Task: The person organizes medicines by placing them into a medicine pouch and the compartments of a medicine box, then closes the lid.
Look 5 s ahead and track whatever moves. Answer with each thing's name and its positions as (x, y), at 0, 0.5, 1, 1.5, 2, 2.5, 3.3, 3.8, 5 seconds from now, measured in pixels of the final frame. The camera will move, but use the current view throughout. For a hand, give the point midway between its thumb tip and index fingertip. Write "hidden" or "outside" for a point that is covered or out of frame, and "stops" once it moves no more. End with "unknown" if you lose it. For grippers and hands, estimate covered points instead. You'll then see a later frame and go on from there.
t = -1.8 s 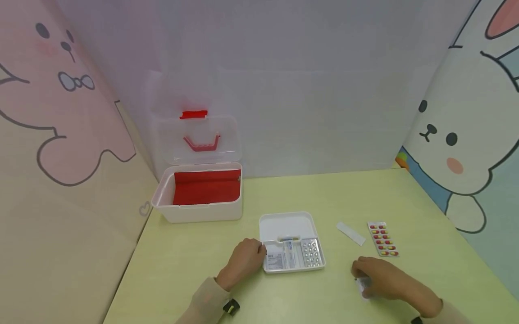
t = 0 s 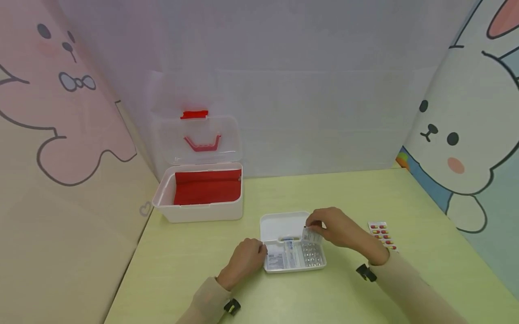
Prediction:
small white wipe packet: (311, 236) (285, 247) (277, 257) (274, 259) stops
right hand: (307, 230) (281, 237) (271, 249) (269, 253) (270, 254) (275, 242) (308, 218) (331, 219) (341, 230)

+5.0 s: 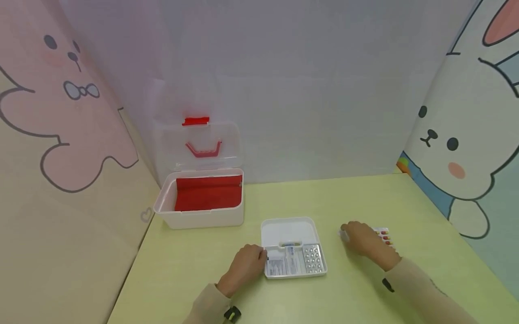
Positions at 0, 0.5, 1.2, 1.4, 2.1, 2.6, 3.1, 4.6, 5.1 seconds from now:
white wrapped adhesive bandage: (345, 237) hidden hidden hidden (321, 228) (308, 228) (290, 243) (275, 260) (275, 256)
right hand: (343, 235) (346, 236) (347, 236) (349, 234) (317, 219) (304, 218) (287, 233) (279, 249) (286, 240)

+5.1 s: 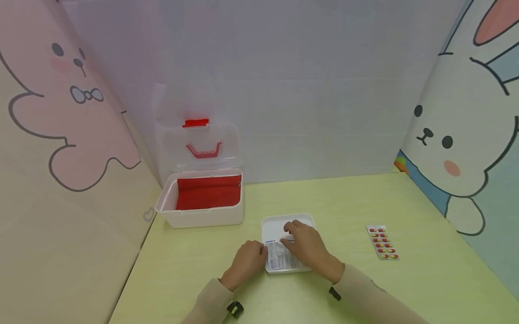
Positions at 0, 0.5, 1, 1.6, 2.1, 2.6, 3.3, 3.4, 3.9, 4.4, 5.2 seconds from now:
red and yellow capsule blister pack: (382, 242) (382, 242) (382, 242) (379, 239) (381, 239) (383, 239) (382, 240) (381, 240) (380, 240) (376, 231) (343, 205)
right hand: (283, 237) (318, 213) (359, 214) (377, 227) (382, 240) (385, 239) (385, 243) (385, 245) (383, 239) (380, 223) (347, 197)

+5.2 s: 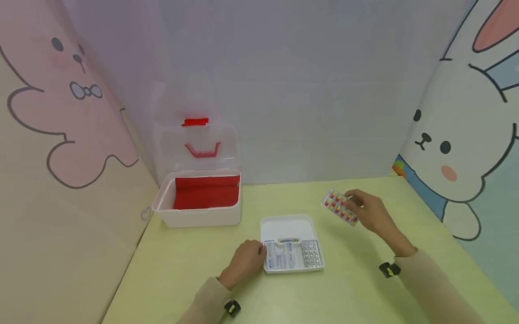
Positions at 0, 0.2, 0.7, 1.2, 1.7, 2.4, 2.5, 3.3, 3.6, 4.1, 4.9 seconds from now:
red and yellow capsule blister pack: (341, 207) (327, 205) (303, 212) (288, 223) (288, 229) stops
left hand: (263, 254) (263, 253) (262, 254) (262, 254) (262, 254) (262, 255) (262, 255) (261, 254) (261, 254) (258, 234) (261, 219)
right hand: (345, 200) (332, 199) (304, 207) (288, 217) (287, 223) (285, 224) (285, 224) (296, 222) (306, 231) (319, 252) (326, 265)

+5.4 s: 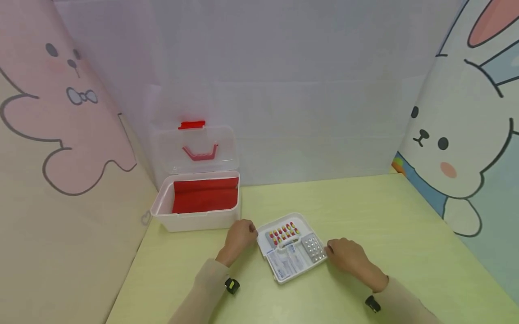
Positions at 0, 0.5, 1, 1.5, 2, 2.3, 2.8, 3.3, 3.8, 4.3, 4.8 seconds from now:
white wrapped adhesive bandage: (279, 266) (292, 270) (300, 269) (301, 266) (301, 265) (301, 265) (302, 265) (302, 264) (297, 252) (274, 234) (239, 221)
red and yellow capsule blister pack: (283, 234) (279, 238) (275, 243) (271, 246) (271, 247) (271, 247) (272, 247) (273, 245) (264, 233) (241, 215) (211, 202)
white compartment tray: (290, 247) (291, 248) (289, 248) (287, 247) (287, 246) (287, 246) (288, 247) (288, 245) (281, 233) (257, 215) (225, 202)
left hand: (253, 234) (253, 249) (255, 264) (254, 271) (254, 262) (253, 249) (257, 247) (255, 247) (247, 236) (224, 218) (193, 203)
right hand: (330, 254) (327, 240) (317, 228) (308, 223) (309, 223) (314, 234) (316, 246) (317, 245) (313, 232) (293, 214) (259, 201)

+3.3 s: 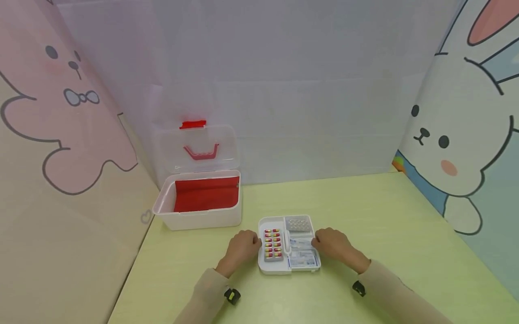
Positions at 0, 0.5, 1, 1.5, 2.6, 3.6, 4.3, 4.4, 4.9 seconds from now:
white wrapped adhesive bandage: (302, 262) (298, 251) (274, 233) (239, 220) (197, 203) (195, 201) (192, 203) stops
red and yellow capsule blister pack: (273, 244) (265, 232) (242, 214) (212, 201) (176, 189) stops
white compartment tray: (289, 244) (282, 232) (258, 213) (226, 201) (188, 187) stops
left hand: (256, 245) (248, 234) (224, 216) (194, 201) (161, 187) stops
right hand: (317, 244) (314, 230) (293, 212) (260, 200) (215, 187) (212, 186) stops

